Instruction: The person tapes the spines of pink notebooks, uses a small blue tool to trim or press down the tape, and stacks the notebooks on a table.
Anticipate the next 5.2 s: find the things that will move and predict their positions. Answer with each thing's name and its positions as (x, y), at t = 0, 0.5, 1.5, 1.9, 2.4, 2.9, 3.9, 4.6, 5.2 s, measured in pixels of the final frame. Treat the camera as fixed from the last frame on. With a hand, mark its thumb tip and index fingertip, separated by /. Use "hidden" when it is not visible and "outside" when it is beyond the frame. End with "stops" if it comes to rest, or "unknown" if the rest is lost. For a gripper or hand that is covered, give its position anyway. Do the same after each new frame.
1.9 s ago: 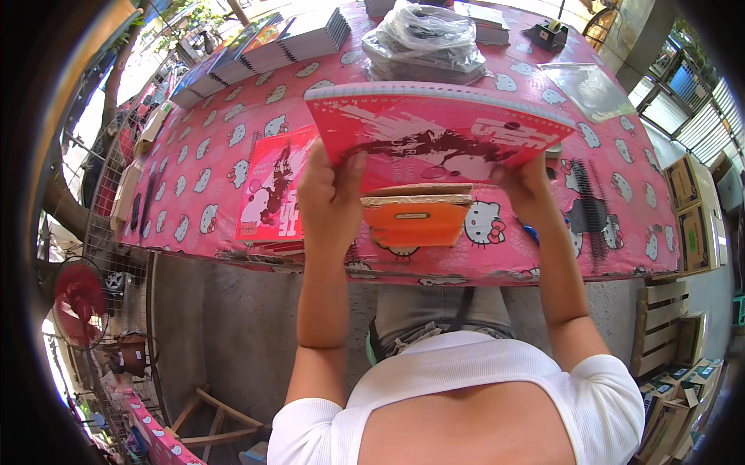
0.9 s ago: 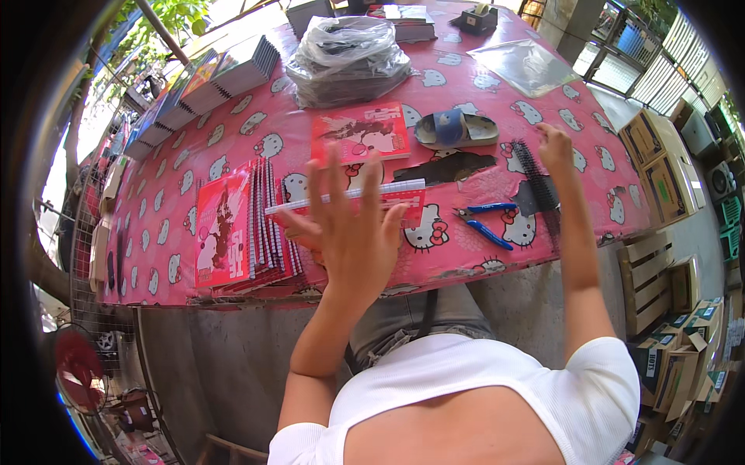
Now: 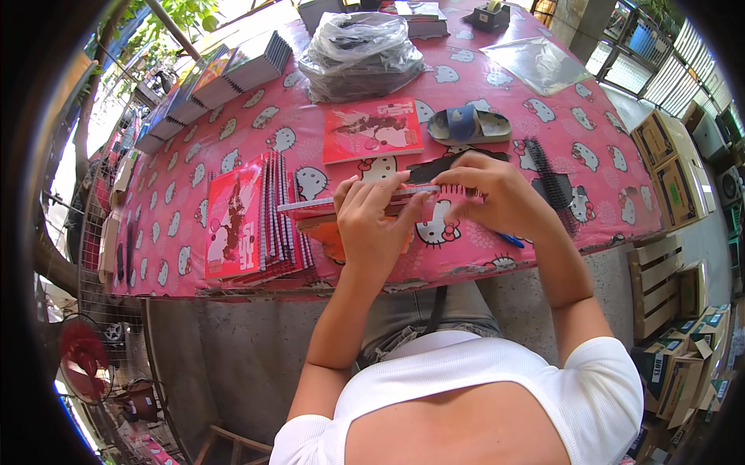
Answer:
blue slide sandal: (468, 126) (468, 126) (468, 126) (469, 104) (418, 145) (423, 128) (457, 145) (439, 144) (392, 160)
black spiral binding coil: (483, 192) (469, 183) (475, 184) (482, 185) (460, 172) (440, 178) hidden (459, 181) (439, 190)
left hand: (421, 196)/(407, 183) (414, 196)/(406, 182) (406, 200)/(390, 171) (404, 200)/(384, 189) (387, 199)/(361, 180) (362, 200)/(340, 192) (365, 199)/(347, 191) (378, 202)/(351, 193) (377, 205)/(353, 192)
right hand: (454, 198)/(441, 186) (445, 192)/(439, 177) (475, 224)/(475, 215) (472, 124)/(485, 102) (442, 158)/(423, 127) (422, 164)/(396, 129) (362, 213)/(393, 116) (466, 161)/(461, 135) (415, 160)/(408, 135)

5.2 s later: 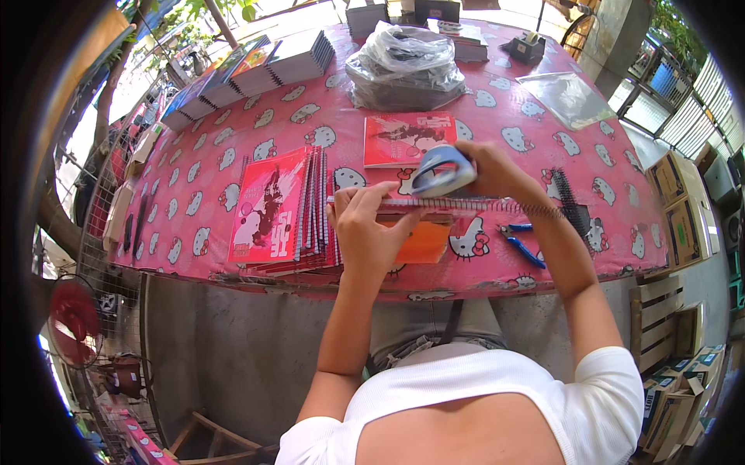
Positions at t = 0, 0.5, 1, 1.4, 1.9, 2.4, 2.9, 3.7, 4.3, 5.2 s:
pink tennis notebook: (410, 209) (412, 206) (411, 207) (414, 204) (327, 190) (371, 213) (327, 191) (263, 208) stops
pink tennis notebook: (407, 139) (407, 139) (407, 139) (407, 139) (407, 139) (407, 139) (407, 139) (413, 134) (418, 187) (402, 205)
blue slide sandal: (442, 172) (403, 157) (394, 153) (495, 143) (501, 151) stops
blue-handled cutting pliers: (519, 239) (519, 239) (519, 239) (519, 239) (518, 240) (459, 264) (488, 231) (502, 238) stops
black spiral binding coil: (477, 206) (437, 193) (402, 198) (409, 195) (396, 189) (425, 210) hidden hidden hidden hidden
left hand: (418, 212)/(397, 198) (379, 208)/(356, 191) (342, 211)/(327, 193) (354, 205)/(341, 188) (384, 281)/(366, 289) (415, 263)/(411, 253) (278, 222)/(265, 247) (394, 218)/(373, 193) (358, 208)/(343, 184) (457, 216)/(455, 172)
right hand: (455, 175)/(452, 151) (432, 175)/(414, 148) (402, 186)/(377, 159) (515, 156)/(519, 132) (511, 252)/(521, 225) (456, 286)/(462, 249) (479, 256)/(486, 227) (448, 139)/(466, 124) (460, 224)/(460, 196) (561, 177)/(571, 174)

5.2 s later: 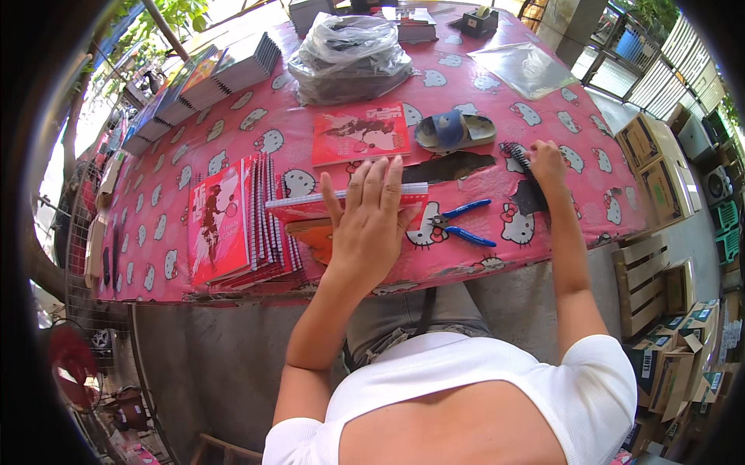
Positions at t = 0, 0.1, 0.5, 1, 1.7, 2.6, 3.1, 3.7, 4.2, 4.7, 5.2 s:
pink tennis notebook: (347, 202) (346, 203) (344, 205) (347, 207) (346, 210) (340, 211) (327, 218) (339, 212) (347, 206) (347, 209) (342, 203)
blue slide sandal: (455, 131) (455, 131) (455, 131) (455, 131) (455, 131) (455, 131) (455, 131) (514, 91) (455, 120) (368, 155) (332, 161)
black spiral binding coil: (526, 166) (523, 163) (515, 156) (466, 193) (455, 196) (421, 195) (385, 229) (385, 229) (391, 217) (276, 240) (310, 210)
left hand: (407, 206)/(398, 161) (406, 199)/(401, 159) (404, 198)/(402, 185) (406, 203)/(399, 193) (408, 206)/(398, 193) (402, 209)/(395, 198) (402, 212)/(387, 182) (408, 201)/(384, 190) (376, 207)/(345, 182) (339, 206)/(302, 193) (302, 213)/(284, 195)
right hand: (524, 151)/(535, 146) (521, 161)/(530, 157) (513, 149)/(516, 143) (448, 198)/(444, 184) (437, 203)/(429, 195) (419, 205)/(422, 192) (451, 264)/(440, 245) (488, 109)/(495, 92) (430, 170)/(418, 141) (390, 165)/(363, 136) (367, 160)/(348, 141)

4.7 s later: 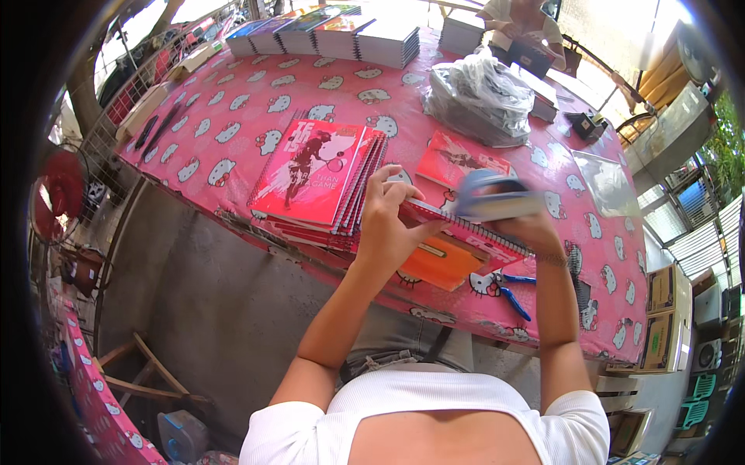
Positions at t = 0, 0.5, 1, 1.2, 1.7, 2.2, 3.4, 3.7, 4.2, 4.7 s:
pink tennis notebook: (460, 230) (454, 223) (416, 224) (418, 211) (424, 224) (347, 138) (318, 172) stops
pink tennis notebook: (461, 160) (461, 160) (461, 160) (461, 160) (461, 160) (461, 160) (466, 173) (469, 172) (537, 189) (474, 211)
blue slide sandal: (497, 198) (445, 180) (541, 199) stops
blue-handled cutting pliers: (512, 289) (512, 289) (512, 289) (513, 291) (475, 308) (507, 287) (515, 296) stops
black spiral binding coil: (495, 236) (451, 217) (458, 202) (489, 230) (486, 245) hidden hidden hidden hidden hidden
left hand: (441, 222)/(417, 193) (403, 209)/(394, 183) (438, 268)/(404, 245) (454, 291)/(461, 281) (439, 279)/(449, 274) (226, 137)/(182, 140) (261, 158)/(250, 129) (324, 221)/(312, 160) (486, 177)/(481, 159) (470, 225)/(439, 180)
right hand: (501, 214)/(489, 178) (467, 195)/(461, 171) (519, 271)/(540, 244) (502, 305)/(518, 280) (485, 319)/(475, 303) (493, 294)/(512, 262) (485, 190)/(498, 190) (494, 190)/(508, 177) (555, 230)/(564, 211) (491, 261)/(523, 228)

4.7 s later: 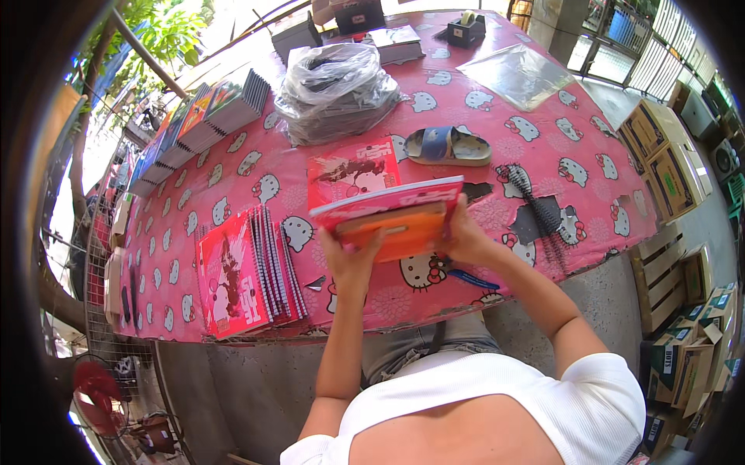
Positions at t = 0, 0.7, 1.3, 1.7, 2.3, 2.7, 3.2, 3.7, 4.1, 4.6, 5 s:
pink tennis notebook: (388, 203) (348, 251) (348, 256) (348, 253) (349, 253) (351, 247) (353, 250) (372, 245) (375, 244) (382, 231) (338, 243)
blue slide sandal: (447, 146) (447, 146) (447, 146) (447, 146) (447, 146) (472, 125) (449, 176) (362, 209) (354, 204) (334, 204) (434, 152)
black spiral binding coil: hidden (515, 182) (460, 238) (449, 236) (457, 231) (457, 231) (434, 233) (405, 239) (348, 254) (371, 228) (284, 281)
left hand: (376, 232)/(326, 209) (403, 249)/(382, 207) (405, 254)/(395, 241) (397, 252)/(386, 239) (395, 256)/(386, 241) (385, 249)/(363, 237) (379, 253)/(344, 225) (344, 251)/(311, 246) (324, 255)/(290, 243) (313, 258)/(294, 241) (291, 256)/(264, 256)
right hand: (429, 241)/(439, 192) (517, 172)/(511, 160) (440, 241)/(434, 232) (425, 249)/(422, 229) (432, 207)/(427, 193) (444, 170)/(444, 145) (422, 216)/(398, 194) (390, 226)/(364, 199) (363, 218)/(338, 197) (365, 200)/(347, 186) (457, 172)/(467, 143)

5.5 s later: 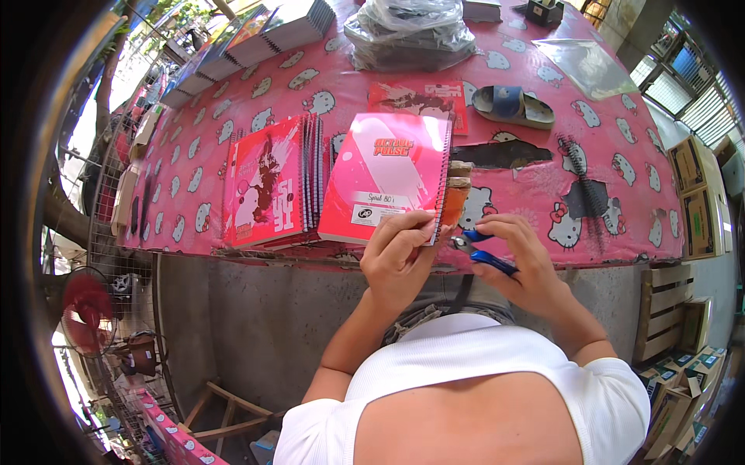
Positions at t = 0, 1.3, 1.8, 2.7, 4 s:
pink tennis notebook: (388, 177) (256, 184) stops
pink tennis notebook: (419, 101) (415, 110) (401, 134) (403, 167) (412, 192)
blue-handled cutting pliers: (480, 249) (528, 220) stops
left hand: (437, 230)/(429, 229) (269, 223)/(242, 216) (354, 140)/(324, 133) (386, 146)/(328, 111) (467, 215)/(467, 203)
right hand: (477, 267)/(483, 228) (447, 102)/(453, 89) (462, 120)/(470, 93) (480, 196)/(471, 173) (501, 202)/(491, 192)

